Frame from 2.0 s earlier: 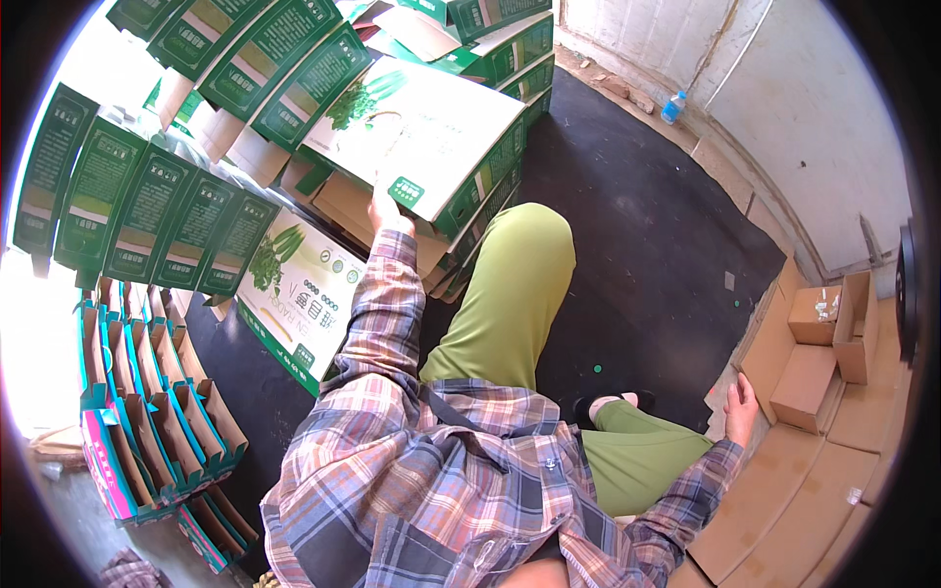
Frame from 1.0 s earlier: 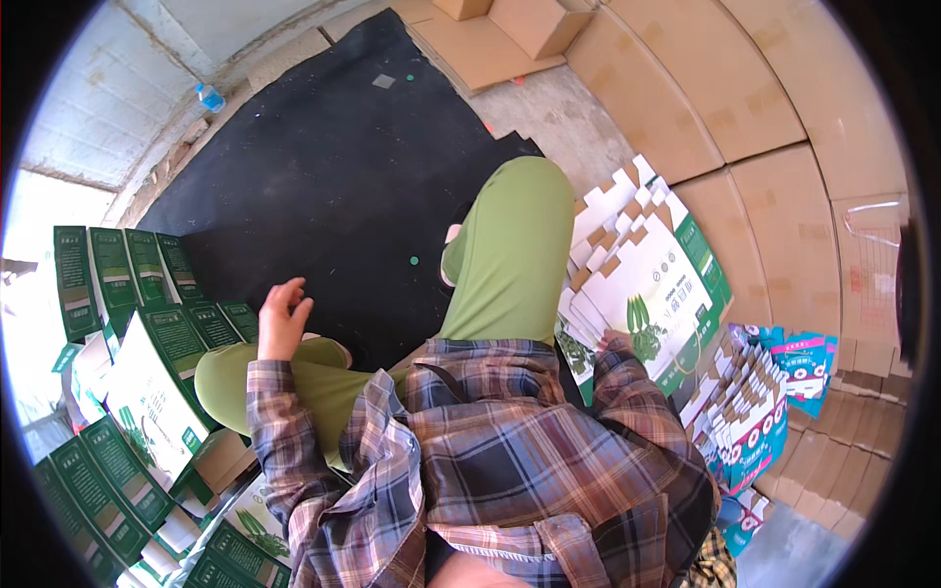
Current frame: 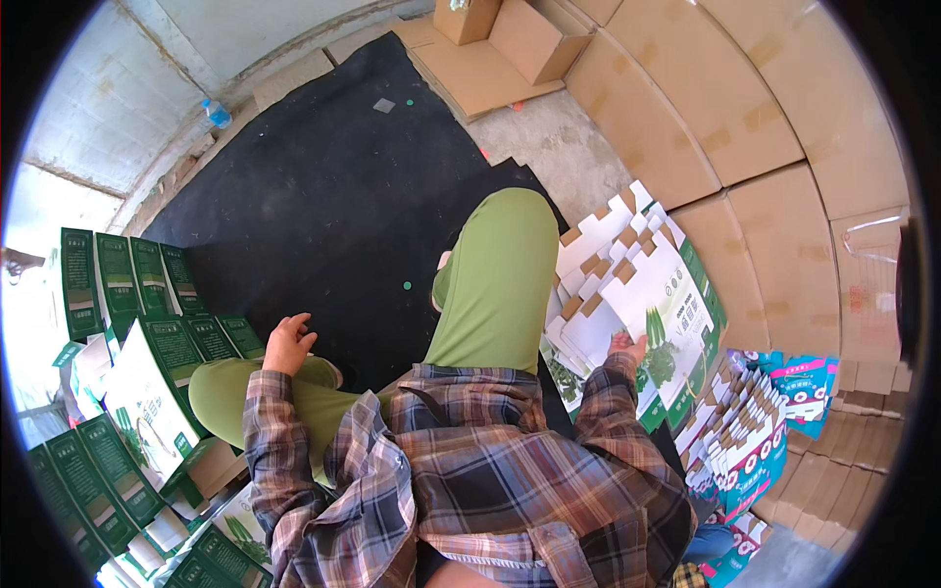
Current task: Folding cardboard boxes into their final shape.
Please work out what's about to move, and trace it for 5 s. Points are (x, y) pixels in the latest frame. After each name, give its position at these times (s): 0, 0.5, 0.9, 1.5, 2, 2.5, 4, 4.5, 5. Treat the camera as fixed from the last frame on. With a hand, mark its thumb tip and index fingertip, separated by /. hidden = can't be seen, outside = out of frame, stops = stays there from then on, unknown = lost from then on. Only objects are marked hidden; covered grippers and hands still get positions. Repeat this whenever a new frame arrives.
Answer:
green and white printed cardboard gift box: (669, 316) (642, 206) (408, 187) (321, 252) (310, 258) (294, 247) (308, 255) stops
left hand: (312, 333)/(307, 311) (300, 316)/(292, 293) (226, 300)/(193, 274) (188, 312)/(196, 316) (217, 310)/(220, 312) (188, 312)/(182, 302) (235, 302)/(245, 279) (243, 304)/(251, 285) (253, 316)/(221, 285)
right hand: (648, 332)/(638, 327) (668, 267)/(658, 259) (585, 170)/(550, 168) (464, 124)/(449, 146) (387, 172)/(416, 114) (424, 159)/(412, 119) (430, 184)/(420, 153) (378, 216)/(377, 199) (380, 198)/(382, 195)

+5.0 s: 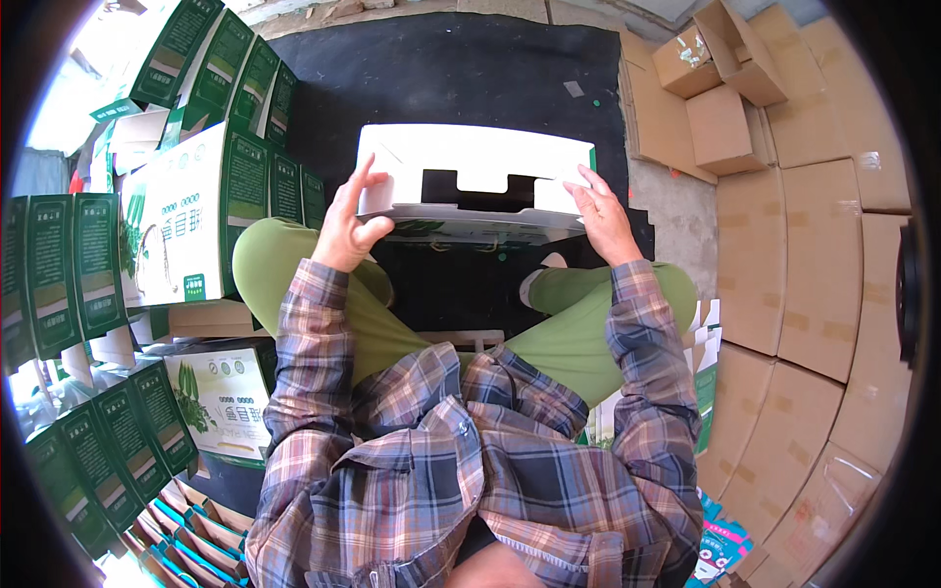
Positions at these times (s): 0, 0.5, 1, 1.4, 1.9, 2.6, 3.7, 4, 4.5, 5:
green and white printed cardboard gift box: (475, 184) (475, 181) (473, 185) (478, 189) (479, 217) (485, 178) (479, 187) (479, 187) (484, 187) (475, 184)
left hand: (390, 208)/(366, 149) (417, 213)/(418, 174) (425, 226)/(424, 192) (410, 205)/(398, 167) (354, 151)/(376, 153) (374, 182)/(379, 180) (395, 184)/(388, 158) (423, 211)/(425, 172) (431, 225)/(439, 179) (452, 234)/(460, 182)
right hand: (575, 186)/(568, 181) (541, 231)/(548, 177) (543, 233)/(546, 197) (571, 199)/(586, 169) (601, 179)/(582, 188) (583, 207)/(577, 204) (568, 195)/(581, 167) (544, 231)/(544, 178) stops

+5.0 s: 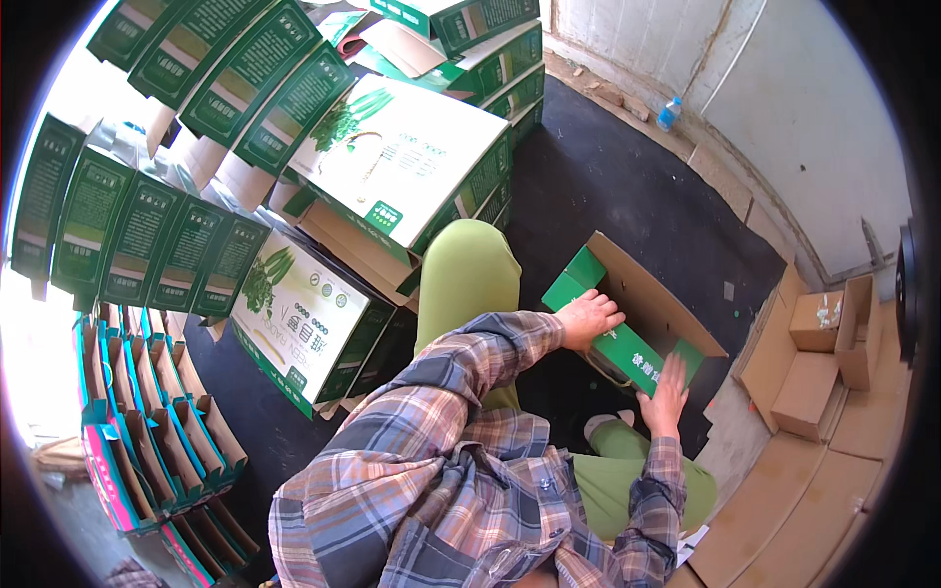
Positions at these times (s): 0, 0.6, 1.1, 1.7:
green and white printed cardboard gift box: (629, 320) (670, 310) (481, 203) (286, 322)
left hand: (587, 344)/(623, 312) (641, 335)/(648, 276) (276, 253)/(307, 198) (237, 373)/(252, 360)
right hand: (643, 392)/(673, 351) (736, 400)/(749, 386) (732, 386)/(741, 373) (729, 381)/(735, 369)

